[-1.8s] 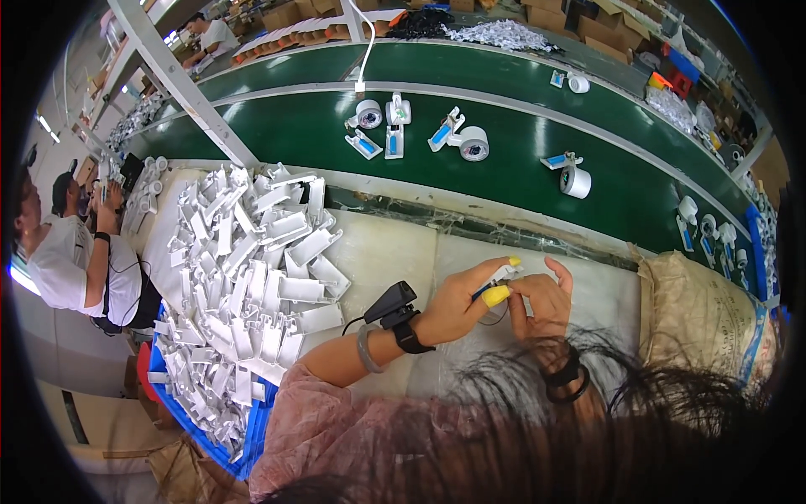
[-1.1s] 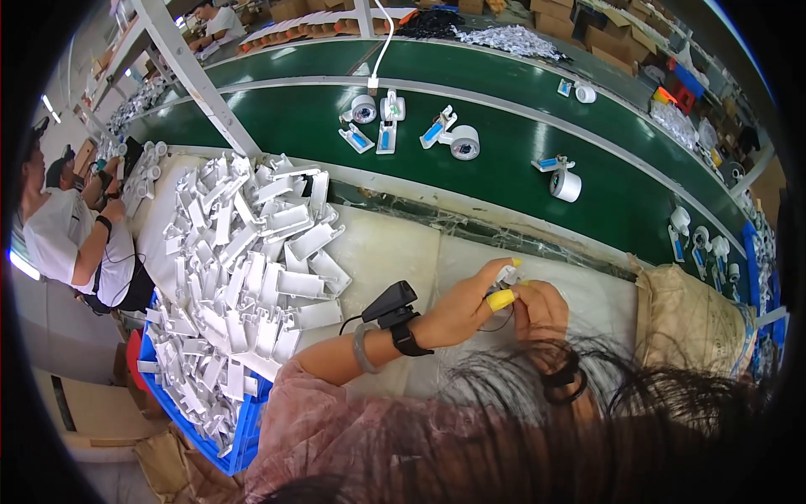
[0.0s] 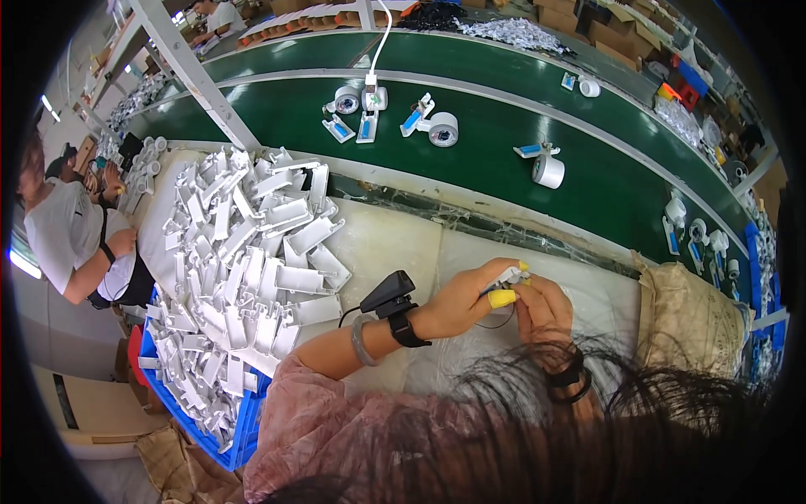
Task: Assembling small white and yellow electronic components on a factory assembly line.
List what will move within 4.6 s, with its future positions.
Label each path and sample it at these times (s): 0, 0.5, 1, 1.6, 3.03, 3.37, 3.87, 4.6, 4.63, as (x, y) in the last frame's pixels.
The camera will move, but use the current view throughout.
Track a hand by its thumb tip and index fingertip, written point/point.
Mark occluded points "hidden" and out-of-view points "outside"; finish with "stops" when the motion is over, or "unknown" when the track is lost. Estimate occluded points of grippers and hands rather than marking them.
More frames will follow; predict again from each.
white mini fan assembly with blue battery: (506, 282) (518, 267) (596, 199) (579, 176) stops
white mini fan assembly with blue battery: (341, 112) (341, 112) (341, 112) (318, 100) (467, 341) (495, 318) (531, 307) (536, 295) (535, 295)
white mini fan assembly with blue battery: (371, 112) (371, 112) (371, 112) (339, 100) (521, 343) stops
left hand: (508, 294)/(522, 265) (507, 285)/(518, 261) (342, 123)/(327, 117) (348, 130)/(339, 123) (454, 331)/(454, 306) (460, 319)/(450, 294) (517, 271)/(521, 258) (524, 296)/(530, 270) (524, 296)/(529, 270)
right hand: (515, 298)/(518, 287) (522, 285)/(524, 277) (619, 202)/(620, 197) (559, 238)/(561, 228) (504, 308)/(494, 294) (495, 319)/(495, 309) (539, 284)/(542, 275) (541, 296)/(546, 290) (542, 296)/(546, 290)

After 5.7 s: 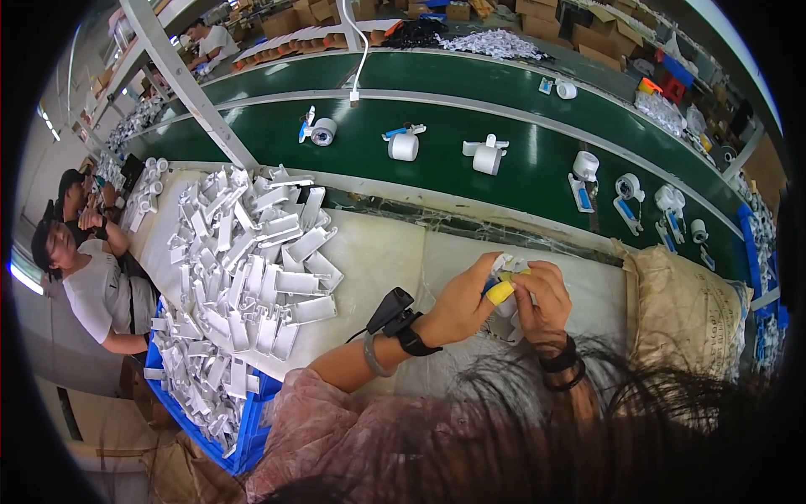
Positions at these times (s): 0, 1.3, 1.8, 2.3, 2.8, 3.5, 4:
white mini fan assembly with blue battery: (502, 285) (502, 281) (495, 255) (477, 150) (451, 144) stops
white mini fan assembly with blue battery: (583, 179) (583, 179) (583, 179) (542, 165) (508, 220) (510, 256) (505, 249)
left hand: (502, 290)/(503, 257) (493, 285)/(501, 259) (485, 245)/(495, 234) (474, 157)/(467, 136) (520, 220)/(523, 214) (498, 241)/(505, 236) (503, 262)/(512, 237)
right hand: (516, 286)/(517, 278) (514, 286)/(515, 280) (505, 257)/(507, 245) (561, 190)/(554, 176) (530, 226)/(531, 219) (526, 258)/(529, 247) (520, 266)/(525, 260)

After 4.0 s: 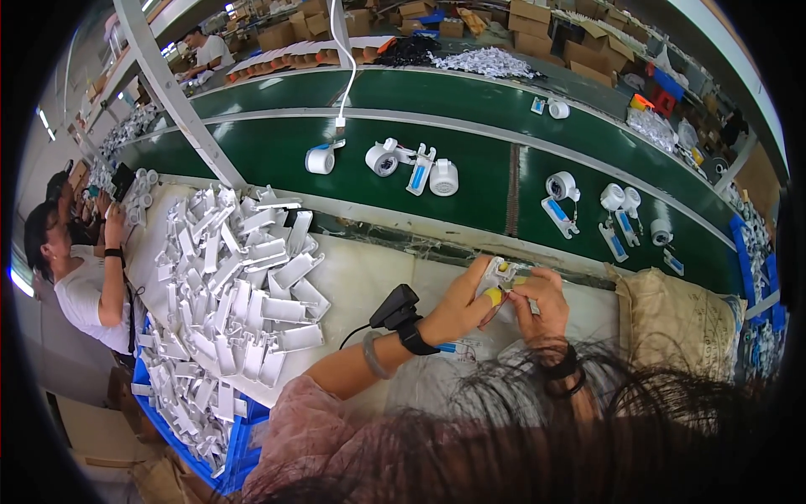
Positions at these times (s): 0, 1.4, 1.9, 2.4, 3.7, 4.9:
left hand: (494, 291)/(504, 265) (505, 302)/(508, 272) (512, 308)/(511, 261) (507, 304)/(511, 266) (499, 297)/(509, 266) (491, 301)/(504, 271)

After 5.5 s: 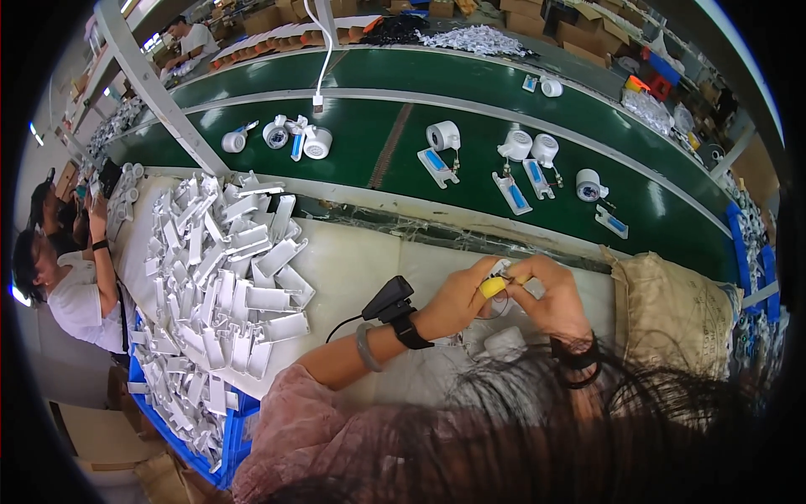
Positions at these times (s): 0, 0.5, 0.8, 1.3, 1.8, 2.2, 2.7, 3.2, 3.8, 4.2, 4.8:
white mini fan assembly with blue battery: (499, 281) (482, 294) (427, 251) (322, 128) (286, 126) stops
white mini fan assembly with blue battery: (441, 151) (441, 151) (441, 151) (407, 145) (440, 238) (466, 262) (467, 249) (477, 249) stops
left hand: (487, 288)/(506, 260) (496, 286)/(512, 256) (448, 215)/(461, 197) (386, 160)/(378, 128) (451, 230)/(449, 195) (461, 238)/(468, 232) (467, 242)/(477, 227) (472, 263)/(485, 234) (479, 265)/(487, 235) (475, 267)/(486, 235) (482, 264)/(485, 228)
right hand: (516, 288)/(517, 270) (503, 293)/(503, 254) (499, 253)/(501, 214) (429, 161)/(426, 158) (450, 210)/(450, 210) (487, 261)/(482, 255) (492, 256)/(494, 249) stops

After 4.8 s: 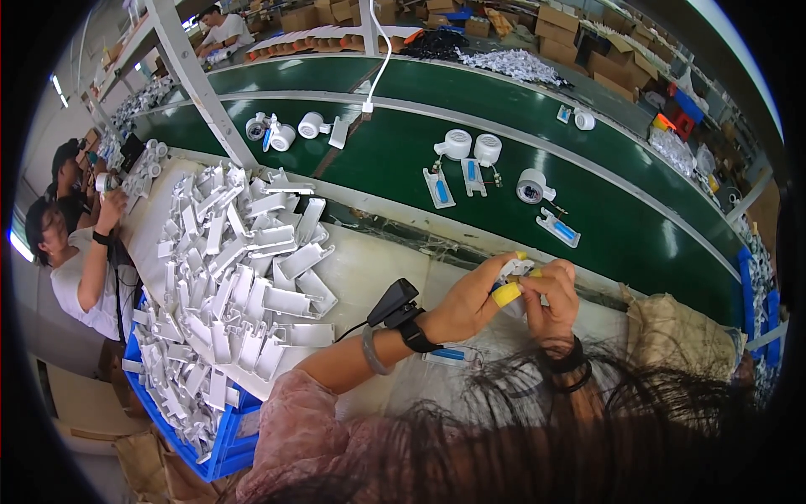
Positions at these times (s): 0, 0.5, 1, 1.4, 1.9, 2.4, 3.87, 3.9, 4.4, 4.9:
white mini fan assembly with blue battery: (514, 280) (511, 277) (594, 238) (527, 187) stops
white mini fan assembly with blue battery: (447, 165) (447, 165) (429, 162) (421, 155) (492, 273) (512, 282) (499, 278) stops
left hand: (507, 291)/(513, 256) (505, 281)/(512, 257) (423, 171)/(402, 167) (417, 176)/(400, 170) (476, 295)/(488, 280) (451, 297)/(470, 247) (498, 277)/(506, 254) (500, 279)/(508, 255) (499, 287)/(504, 250) (503, 289)/(502, 261)
right hand: (520, 289)/(524, 282) (517, 285)/(521, 280) (603, 232)/(607, 226) (552, 256)/(556, 244) (501, 294)/(493, 262) (489, 300)/(493, 289) (519, 281)/(522, 275) stops

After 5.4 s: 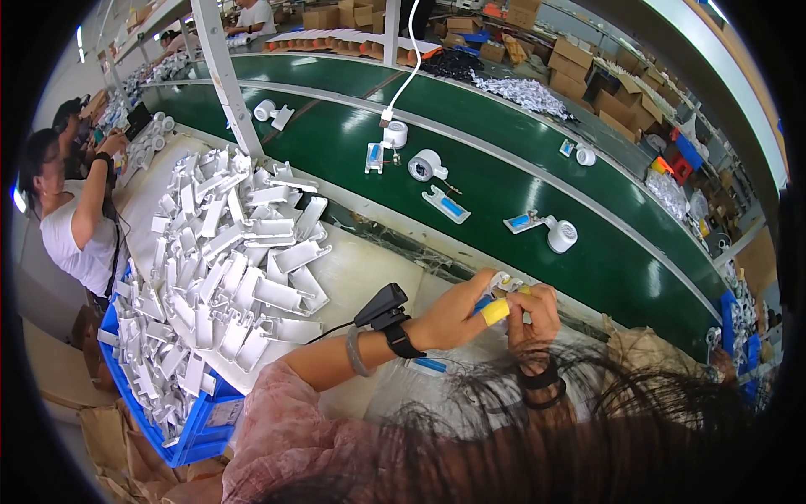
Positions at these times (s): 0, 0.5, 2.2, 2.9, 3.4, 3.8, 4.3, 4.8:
white mini fan assembly with blue battery: (501, 295) (499, 294) (587, 228) stops
white mini fan assembly with blue battery: (385, 146) (385, 146) (445, 181) (534, 283) (511, 307) (536, 300) (524, 287) (523, 287)
left hand: (495, 309)/(500, 277) (492, 302)/(502, 279) (435, 164)/(436, 150) (488, 289)/(494, 278) (488, 301)/(491, 305) (493, 278)/(507, 269) (500, 266)/(503, 267) (502, 284)/(510, 263)
right hand: (505, 303)/(512, 298) (502, 303)/(507, 298) (511, 295)/(512, 282) (509, 290)/(505, 291) (497, 299)/(504, 299) (509, 316)/(504, 308) (526, 282)/(533, 277) (523, 290)/(528, 286)

